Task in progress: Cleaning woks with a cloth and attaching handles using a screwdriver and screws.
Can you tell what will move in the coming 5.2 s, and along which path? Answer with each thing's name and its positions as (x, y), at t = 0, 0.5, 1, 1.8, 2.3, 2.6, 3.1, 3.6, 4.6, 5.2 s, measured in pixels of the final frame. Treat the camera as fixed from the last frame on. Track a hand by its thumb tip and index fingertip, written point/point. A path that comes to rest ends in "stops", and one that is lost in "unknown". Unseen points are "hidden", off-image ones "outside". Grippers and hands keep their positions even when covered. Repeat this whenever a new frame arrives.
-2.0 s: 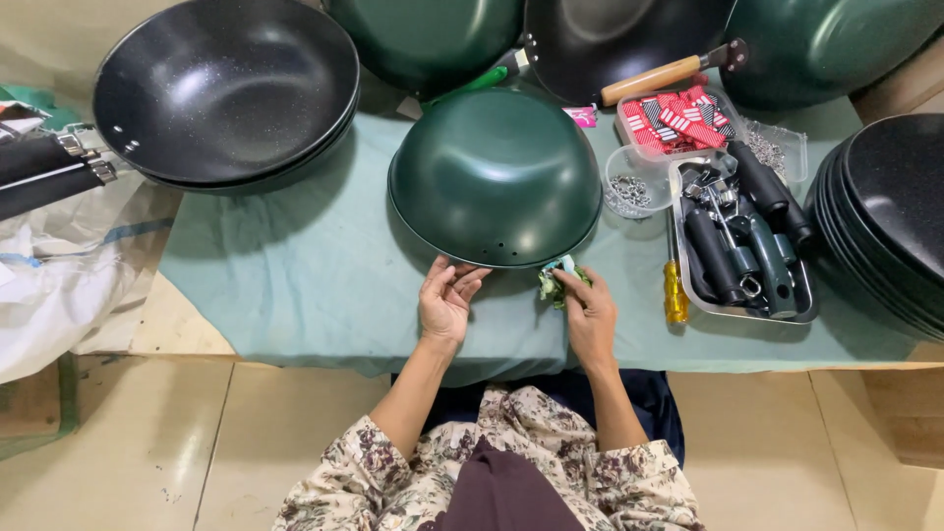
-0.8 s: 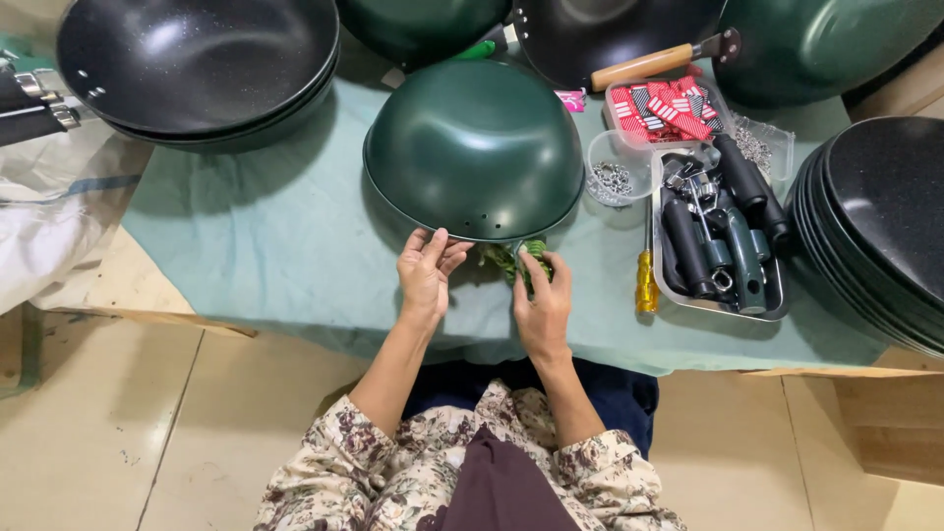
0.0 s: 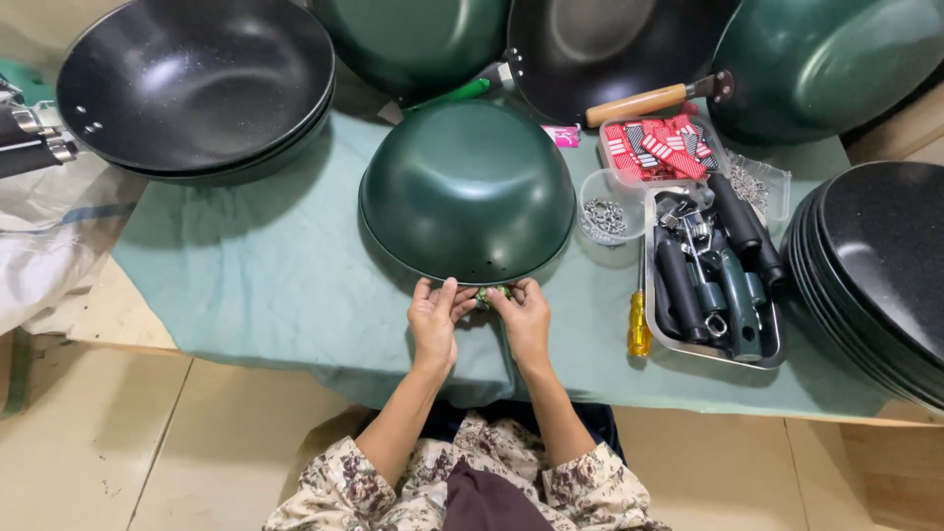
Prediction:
shiny metal handle bracket: hidden hidden hidden hidden (695, 197) (686, 202) (535, 171) (463, 169) stops
left hand: (451, 280)/(444, 273) (453, 283)/(447, 277) (477, 322)/(470, 301) (660, 236)/(663, 228) (650, 237)/(655, 223) (658, 234)/(667, 217) (501, 183)/(515, 166) (457, 193)/(464, 178) (538, 223)/(562, 218) (696, 300)/(691, 289)
right hand: (490, 289)/(504, 280) (498, 292)/(505, 285) (528, 284)/(521, 282) (672, 230)/(682, 218) (677, 209)/(683, 215) (711, 197)/(704, 193) (558, 180)/(553, 153) (482, 190)/(464, 171) (666, 246)/(656, 226) (696, 292)/(699, 284)

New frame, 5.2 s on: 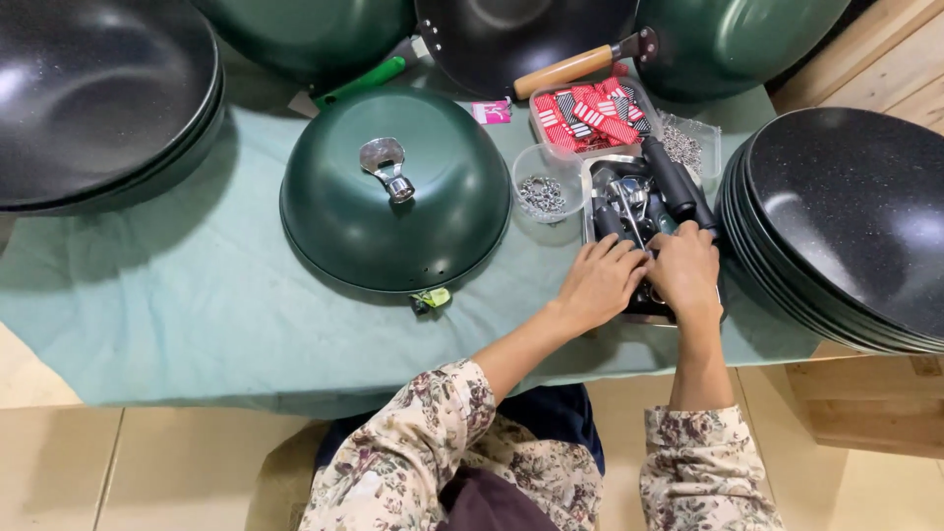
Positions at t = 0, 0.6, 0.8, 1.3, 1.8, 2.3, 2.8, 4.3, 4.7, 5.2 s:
long metal bolt: (631, 215) (654, 171) (635, 177) (638, 214) stops
small bunch of silver screws and nuts: hidden hidden hidden hidden hidden hidden (556, 188) (531, 295) stops
left hand: (649, 269)/(644, 257) (631, 254)/(635, 235) (617, 260)/(622, 241) (630, 265)/(634, 249) (535, 186)/(537, 185) (534, 188)/(532, 191) (550, 192)/(558, 176) (532, 222)/(548, 206) (541, 174)/(543, 177) (540, 167)/(533, 160)
right hand: (649, 258)/(652, 249) (646, 221)/(651, 221) (632, 229)/(636, 228) (647, 247)/(659, 248) (548, 202)/(543, 186) (538, 198)/(546, 198) (557, 191)/(555, 180) (593, 218)/(575, 207) (571, 193)/(566, 192) (566, 180)/(559, 183)

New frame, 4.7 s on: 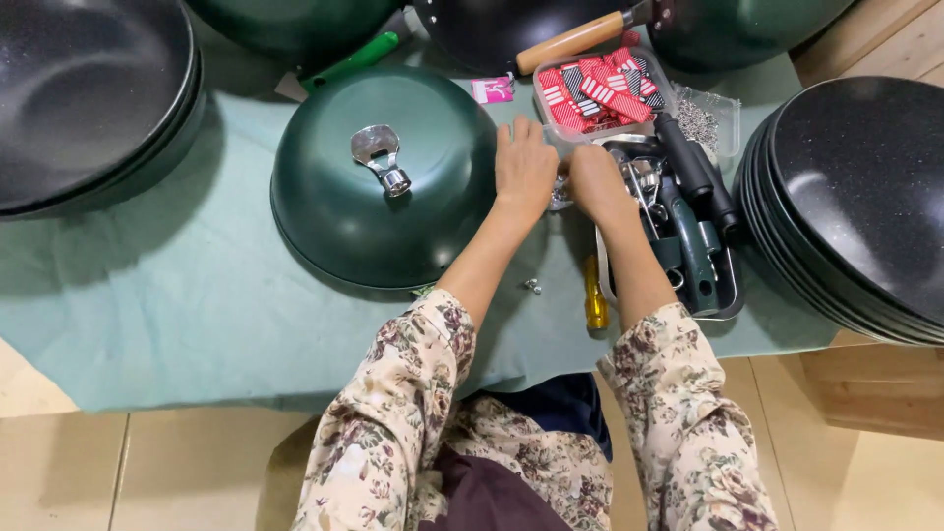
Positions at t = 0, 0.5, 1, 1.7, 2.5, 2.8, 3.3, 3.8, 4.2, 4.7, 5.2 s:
left hand: (538, 158)/(541, 160) (537, 150)/(530, 141) (541, 144)/(535, 141) (539, 146)/(536, 141) (553, 162)/(550, 140) (555, 153)/(551, 130) (552, 164)/(549, 156) (528, 287)/(523, 282) (525, 301)/(522, 295) (512, 310)/(513, 305) (502, 317)/(504, 311)
right hand: (571, 176)/(566, 175) (566, 161)/(559, 165) (561, 167)/(559, 163) (559, 160)/(555, 156) (594, 164)/(596, 166) (615, 214)/(613, 209) (542, 295)/(541, 289) (542, 293)/(539, 283) (560, 299)/(552, 276) (558, 301)/(545, 277) (549, 298)/(537, 279)

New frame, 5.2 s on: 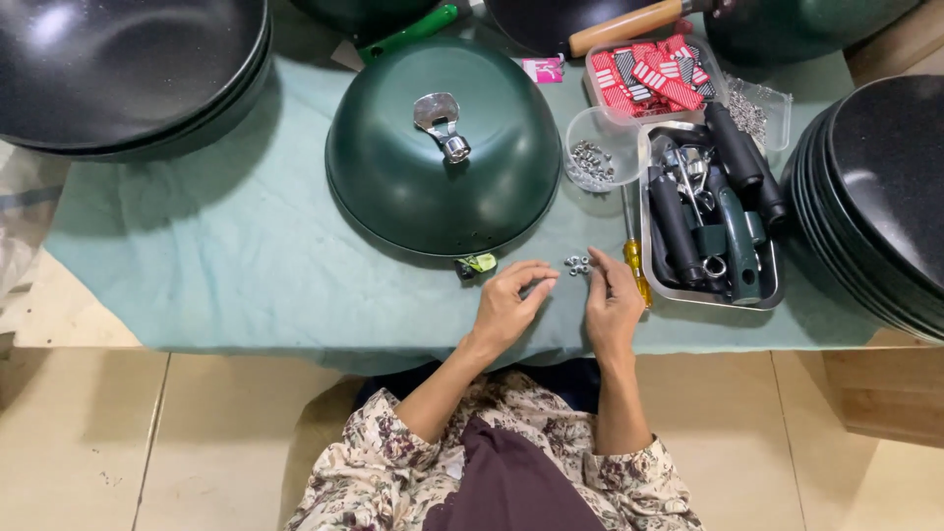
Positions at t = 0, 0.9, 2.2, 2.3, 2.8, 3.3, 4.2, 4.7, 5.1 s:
green wok with rivet holes: (444, 148) (440, 150) (443, 111) (443, 112) (478, 110) stops
shiny metal handle bracket: (441, 125) (458, 134) (492, 191) (486, 190) (495, 196) (502, 200) (511, 205) stops
left hand: (553, 282)/(556, 277) (439, 268)/(431, 253) (451, 184)/(484, 208) (455, 201)/(478, 227) (467, 188)/(483, 222) (491, 192)/(499, 204) (503, 188)/(511, 200) (497, 194)/(504, 207) (498, 195)/(504, 202)
right hand: (599, 268)/(590, 248) (456, 170)/(450, 148) (499, 236)/(490, 214) (493, 236)/(484, 215) (488, 243)/(485, 218) (492, 246)/(498, 216) (508, 248)/(519, 218) stops

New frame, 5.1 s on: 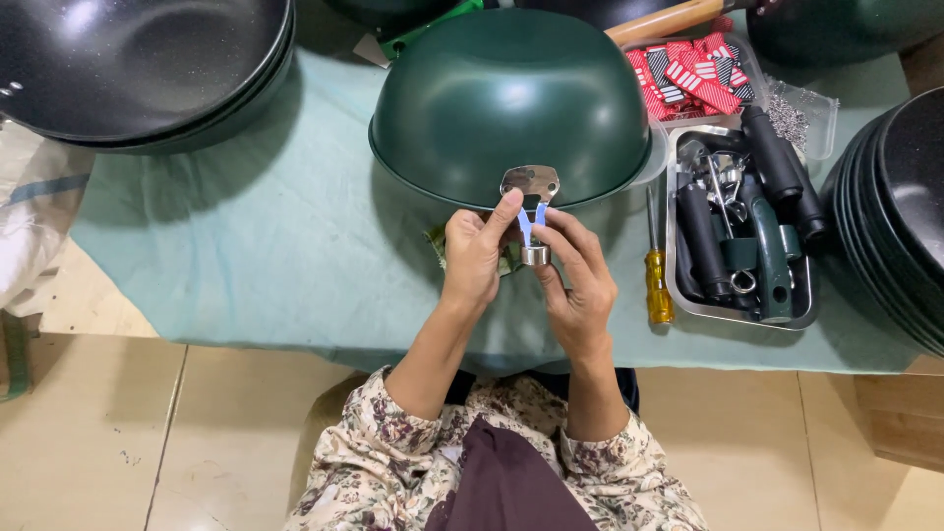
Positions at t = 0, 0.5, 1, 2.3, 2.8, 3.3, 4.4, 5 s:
small silver screw: hidden (600, 266) (595, 267) hidden (523, 168) (523, 165) (529, 166) hidden
small silver nut: hidden (601, 274) hidden hidden hidden hidden (601, 257) (527, 163)
right hand: (533, 251)/(539, 225) (629, 253)/(627, 234) (598, 272)/(603, 264) (533, 169)/(532, 149) (531, 190)/(527, 169) (547, 209)/(548, 179) (604, 260)/(608, 254) (534, 164)/(532, 150)

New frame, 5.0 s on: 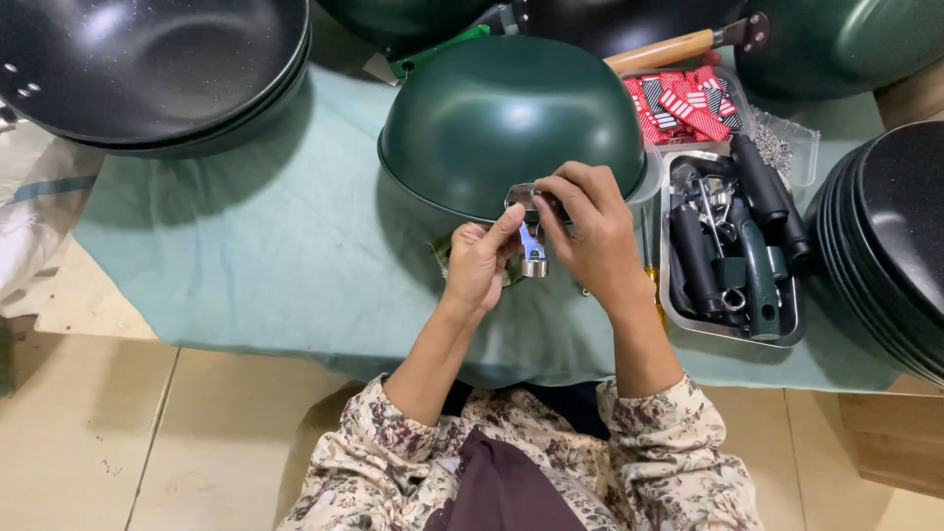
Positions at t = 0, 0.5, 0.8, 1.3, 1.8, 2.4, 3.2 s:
right hand: (540, 191)/(539, 178) (540, 193)/(543, 187) (538, 193)/(538, 188) (572, 200)/(539, 193) (598, 193)/(553, 187) (590, 193)/(545, 180) (542, 193)/(546, 193)

